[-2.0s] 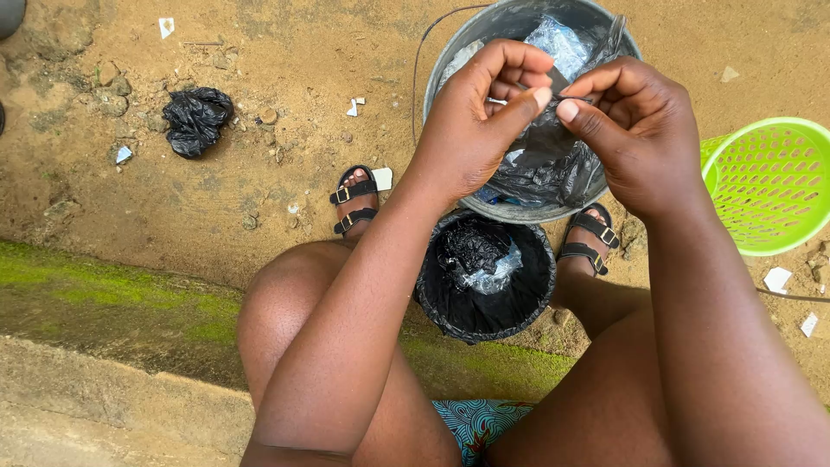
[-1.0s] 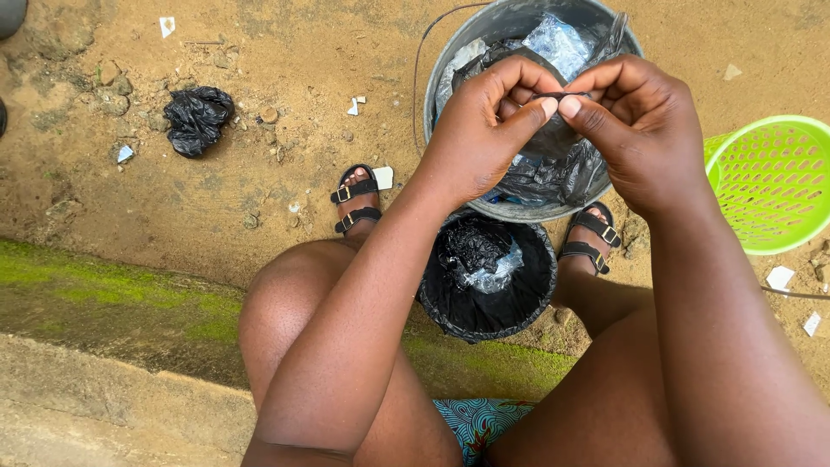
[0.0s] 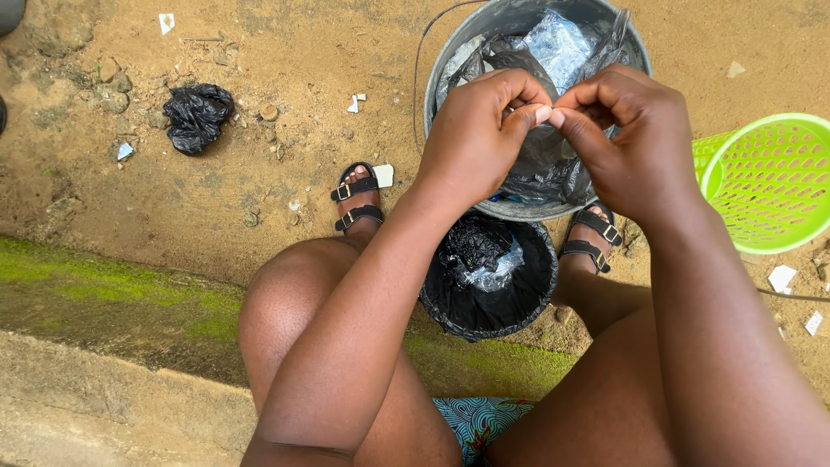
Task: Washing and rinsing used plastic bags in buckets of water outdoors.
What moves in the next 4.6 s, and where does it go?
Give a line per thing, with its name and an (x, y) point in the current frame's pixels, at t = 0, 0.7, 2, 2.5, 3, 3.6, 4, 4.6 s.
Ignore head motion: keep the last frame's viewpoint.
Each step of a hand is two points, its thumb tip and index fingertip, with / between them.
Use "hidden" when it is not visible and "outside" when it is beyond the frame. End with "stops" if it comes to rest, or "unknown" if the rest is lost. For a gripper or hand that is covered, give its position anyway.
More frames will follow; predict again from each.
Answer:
thin translucent black plastic bag: (539, 127) (553, 104) (412, 43) (423, 45) (454, 50) (478, 72) (516, 56) (538, 113)
left hand: (545, 111)/(541, 106) (535, 67)/(544, 69) outside outside (436, 9)/(435, 7) (484, 29)/(479, 35) (542, 84)/(531, 94) (552, 91)/(549, 85)
right hand: (553, 118)/(565, 113) (614, 72)/(614, 74) unknown

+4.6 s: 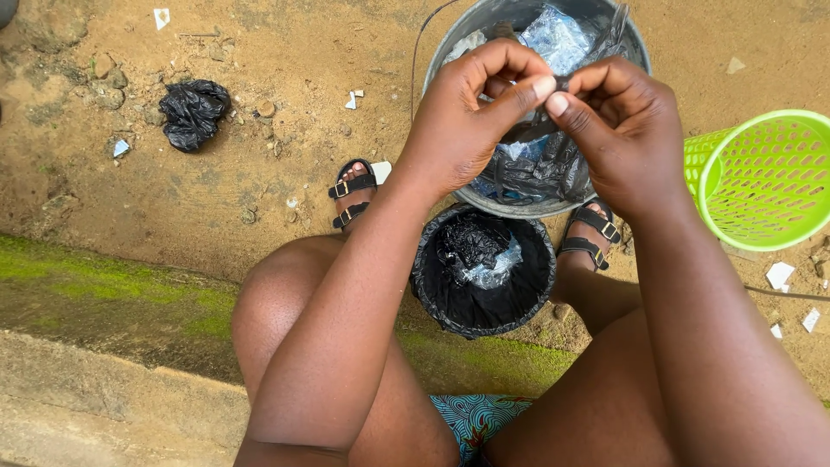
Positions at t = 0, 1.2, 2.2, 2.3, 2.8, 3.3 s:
thin translucent black plastic bag: (534, 110) (537, 119) (527, 63) (527, 63) (527, 83) (521, 76)
left hand: (548, 88)/(546, 81) (550, 99)/(546, 94) (548, 96)/(547, 95) (546, 97)/(545, 96) (544, 107)/(543, 105) (554, 105)/(559, 102)
right hand: (554, 104)/(565, 99) (558, 108)/(567, 100) (557, 110)/(565, 93) (553, 117)/(561, 97) (561, 113)/(568, 107) (564, 114)/(565, 118)

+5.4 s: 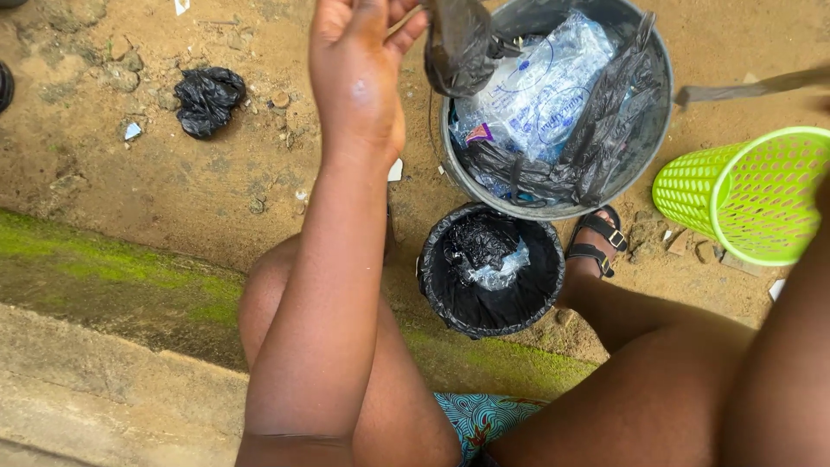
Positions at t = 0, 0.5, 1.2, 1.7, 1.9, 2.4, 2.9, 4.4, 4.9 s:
thin translucent black plastic bag: (460, 45) (507, 25) (523, 80) (518, 80) (539, 124) (581, 96) hidden hidden hidden
left hand: outside (443, 3)/outside (459, 26)/(479, 43) (491, 56)/(490, 58) (529, 112)/(528, 115) (505, 59)/(494, 64) (512, 58)/(504, 49) outside/(438, 8) unknown
right hand: (761, 91)/(755, 95) (525, 188)/(516, 157) (596, 102)/(601, 71) (575, 115)/(572, 105) (566, 142)/(569, 98) (659, 82)/(664, 67) (510, 190)/(520, 156) (501, 146)/(513, 107) (580, 172)/(572, 147)

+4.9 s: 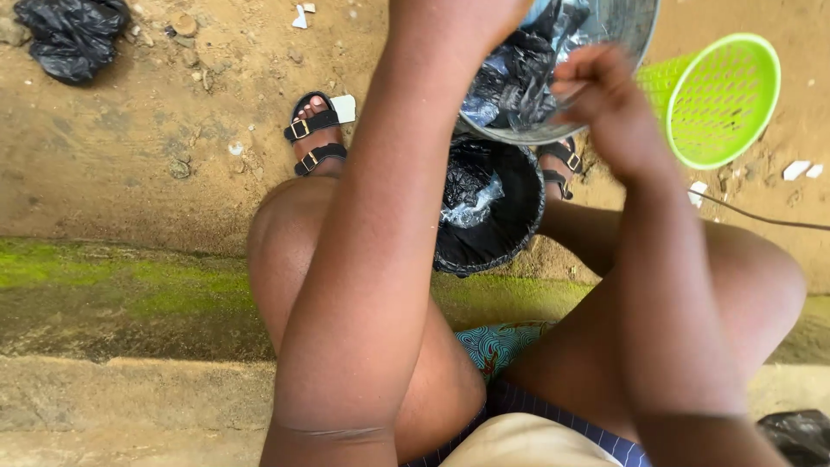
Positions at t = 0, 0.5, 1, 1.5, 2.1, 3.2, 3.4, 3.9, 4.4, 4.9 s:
crumpled black plastic bag: (464, 179) (475, 196) (499, 213) (518, 230) (521, 206) (518, 179) (528, 181) (539, 180) (607, 136) (572, 188)
right hand: (567, 108)/(560, 84) (481, 199)/(489, 178) (513, 233)/(513, 217) (556, 229)/(548, 207) (536, 209)/(551, 191) (563, 183)/(560, 160) (574, 180)/(572, 161) (591, 166)/(584, 149) (618, 184)/(632, 181) (605, 190)/(621, 171)

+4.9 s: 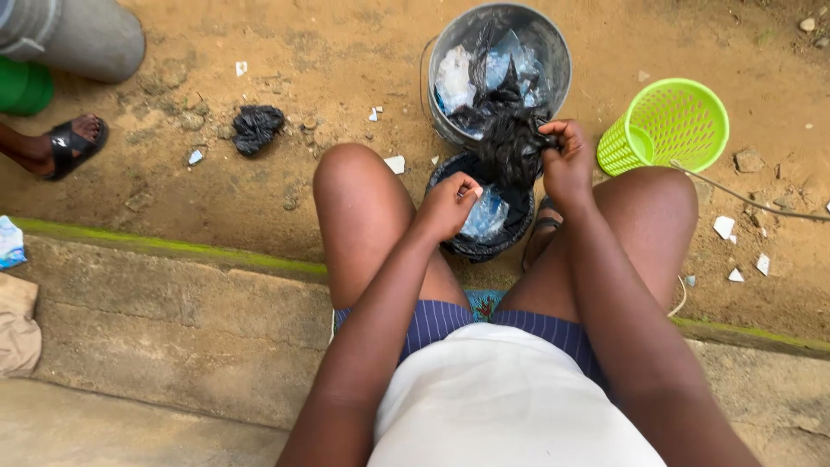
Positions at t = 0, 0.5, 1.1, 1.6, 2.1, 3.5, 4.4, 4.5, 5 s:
crumpled black plastic bag: (512, 145) (493, 164) (499, 188) (504, 179) (479, 172) (503, 147) (486, 172) (488, 176) (490, 204)
left hand: (478, 193)/(473, 192) (480, 172)/(480, 179) (478, 173)/(474, 177) (478, 169)/(471, 182) (449, 138)/(448, 156) (467, 168)/(479, 156) (460, 148)/(464, 146) (466, 152)/(471, 150) (487, 166)/(487, 167)
right hand: (545, 153)/(545, 132) (485, 207)/(479, 189) (526, 161)/(527, 154) (554, 147)/(553, 134) (544, 155)/(549, 146) (551, 143)/(556, 138) (528, 179)/(540, 168) (524, 172)/(536, 157) (507, 177)/(505, 172)

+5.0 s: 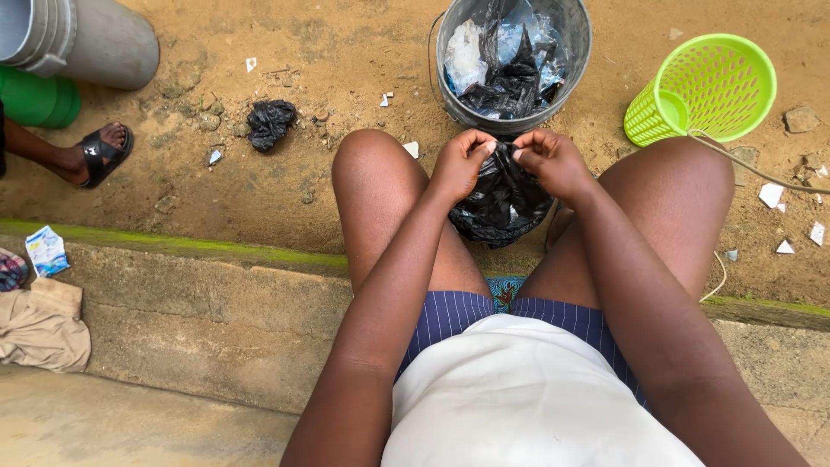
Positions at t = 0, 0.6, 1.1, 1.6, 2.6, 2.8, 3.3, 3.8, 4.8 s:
crumpled black plastic bag: (501, 184) (503, 179) (509, 177) (503, 177) (493, 112) (507, 120) (505, 142) (503, 126) (480, 140)
left hand: (494, 145)/(495, 146) (494, 145)/(495, 148) (506, 157)/(504, 148) (506, 164)/(501, 152) (473, 144)/(474, 136) (470, 151)/(469, 149) (461, 133)/(460, 129) (427, 117)/(429, 116) (399, 116)/(399, 115)
right hand: (516, 155)/(513, 150) (511, 154)/(509, 146) (524, 138)/(521, 142) (523, 146)/(521, 143) (549, 126)/(552, 126) (559, 112)/(551, 121) (558, 119)/(556, 109) (575, 112)/(588, 102) (579, 114)/(581, 112)

